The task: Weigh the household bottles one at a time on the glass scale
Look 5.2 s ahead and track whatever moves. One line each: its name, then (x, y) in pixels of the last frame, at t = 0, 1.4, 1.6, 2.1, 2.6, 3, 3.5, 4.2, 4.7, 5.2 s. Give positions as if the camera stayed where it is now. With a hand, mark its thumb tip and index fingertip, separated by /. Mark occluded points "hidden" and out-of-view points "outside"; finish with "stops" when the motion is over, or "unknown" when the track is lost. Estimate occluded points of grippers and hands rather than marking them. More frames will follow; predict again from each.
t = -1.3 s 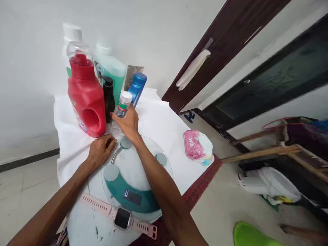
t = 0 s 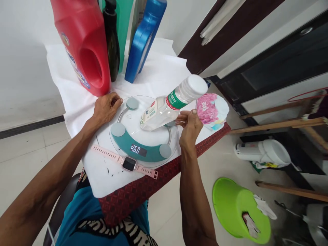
clear plastic bottle with white cap: (169, 107) (182, 95) (208, 70) (209, 73) (214, 71) stops
blue plastic bottle: (143, 40) (143, 40) (143, 40) (143, 40) (141, 36) (144, 46) (172, 57) (170, 102) stops
left hand: (120, 101)/(119, 104) (120, 100)/(118, 104) (120, 99)/(118, 104) (121, 99)/(119, 106) (121, 100)/(119, 107) (121, 102)/(119, 108) (120, 102)/(120, 106) (120, 101)/(119, 104) (121, 98)/(118, 103) (161, 123)/(156, 92)
right hand: (197, 106)/(181, 113) (163, 93)/(183, 89) (190, 70)/(214, 65) (196, 71)/(217, 69) (126, 37)/(154, 37) (143, 47)/(150, 46) (182, 61)/(193, 62) (237, 112)/(205, 104) (205, 112)/(187, 123) (202, 111)/(185, 121)

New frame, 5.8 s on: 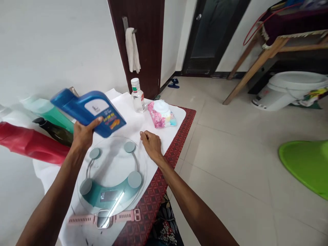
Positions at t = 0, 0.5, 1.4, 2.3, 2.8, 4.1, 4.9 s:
blue plastic bottle: (91, 111) (121, 94) (123, 96) stops
beige squeeze tube: (74, 92) (74, 92) (73, 104) (94, 158) (85, 154) (95, 136) (141, 95)
left hand: (105, 118)/(97, 112) (127, 99)/(121, 98) (87, 105)/(75, 105) (109, 146)/(98, 143) (93, 155)/(90, 146) (107, 150)/(103, 151) (146, 106)/(142, 107)

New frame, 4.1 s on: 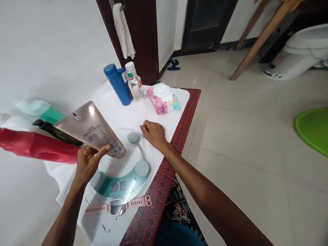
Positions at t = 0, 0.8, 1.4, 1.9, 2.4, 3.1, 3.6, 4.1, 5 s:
beige squeeze tube: (92, 130) (138, 81) (140, 84) stops
red detergent jug: (37, 146) (37, 146) (37, 146) (26, 151) (4, 175) (77, 142) (80, 137) (80, 137) (81, 115)
left hand: (110, 143)/(106, 145) (144, 93)/(141, 95) (45, 151)/(19, 163) (31, 150)/(50, 158) outside/(3, 205) (53, 167)/(72, 182) (35, 162)/(59, 169) (63, 162)/(69, 174) (53, 124)/(67, 142)

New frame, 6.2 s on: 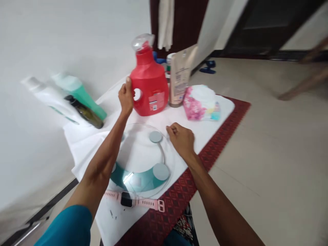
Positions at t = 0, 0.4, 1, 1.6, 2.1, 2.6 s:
dark olive pump bottle: (86, 113) (86, 113) (66, 115) (126, 136) (131, 73) (131, 73)
left hand: (128, 78)/(130, 90) (91, 112)/(73, 111) (80, 115)/(74, 116) (141, 152)/(129, 137) (79, 139)/(92, 141) (87, 142)/(96, 144)

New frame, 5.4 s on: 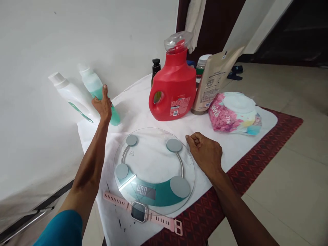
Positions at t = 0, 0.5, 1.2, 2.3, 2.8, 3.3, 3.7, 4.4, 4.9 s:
translucent jug of green liquid: (98, 94) (99, 83) (128, 120) (129, 108) (129, 108) (127, 115) (116, 84) (138, 77) (137, 78)
left hand: (104, 85)/(108, 94) (82, 77)/(90, 111) (111, 192)/(116, 176) unknown
right hand: (188, 137)/(190, 143) (189, 136)/(188, 141) (189, 134)/(186, 138) (188, 134)/(189, 139) (189, 135)/(189, 139) (189, 135)/(188, 141) (188, 135)/(188, 142) (188, 137)/(191, 145) (187, 137)/(191, 143)

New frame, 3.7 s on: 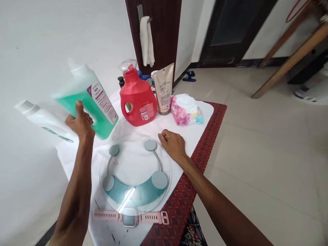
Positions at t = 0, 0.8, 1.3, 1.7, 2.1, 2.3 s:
translucent jug of green liquid: (88, 103) (110, 93) stops
white detergent jug: (46, 123) (46, 123) (45, 124) (46, 130) (26, 145) (27, 151)
left hand: (76, 93)/(78, 117) (110, 93)/(107, 101) (76, 126)/(68, 131) (42, 123)/(53, 133) outside/(17, 165) outside/(16, 175)

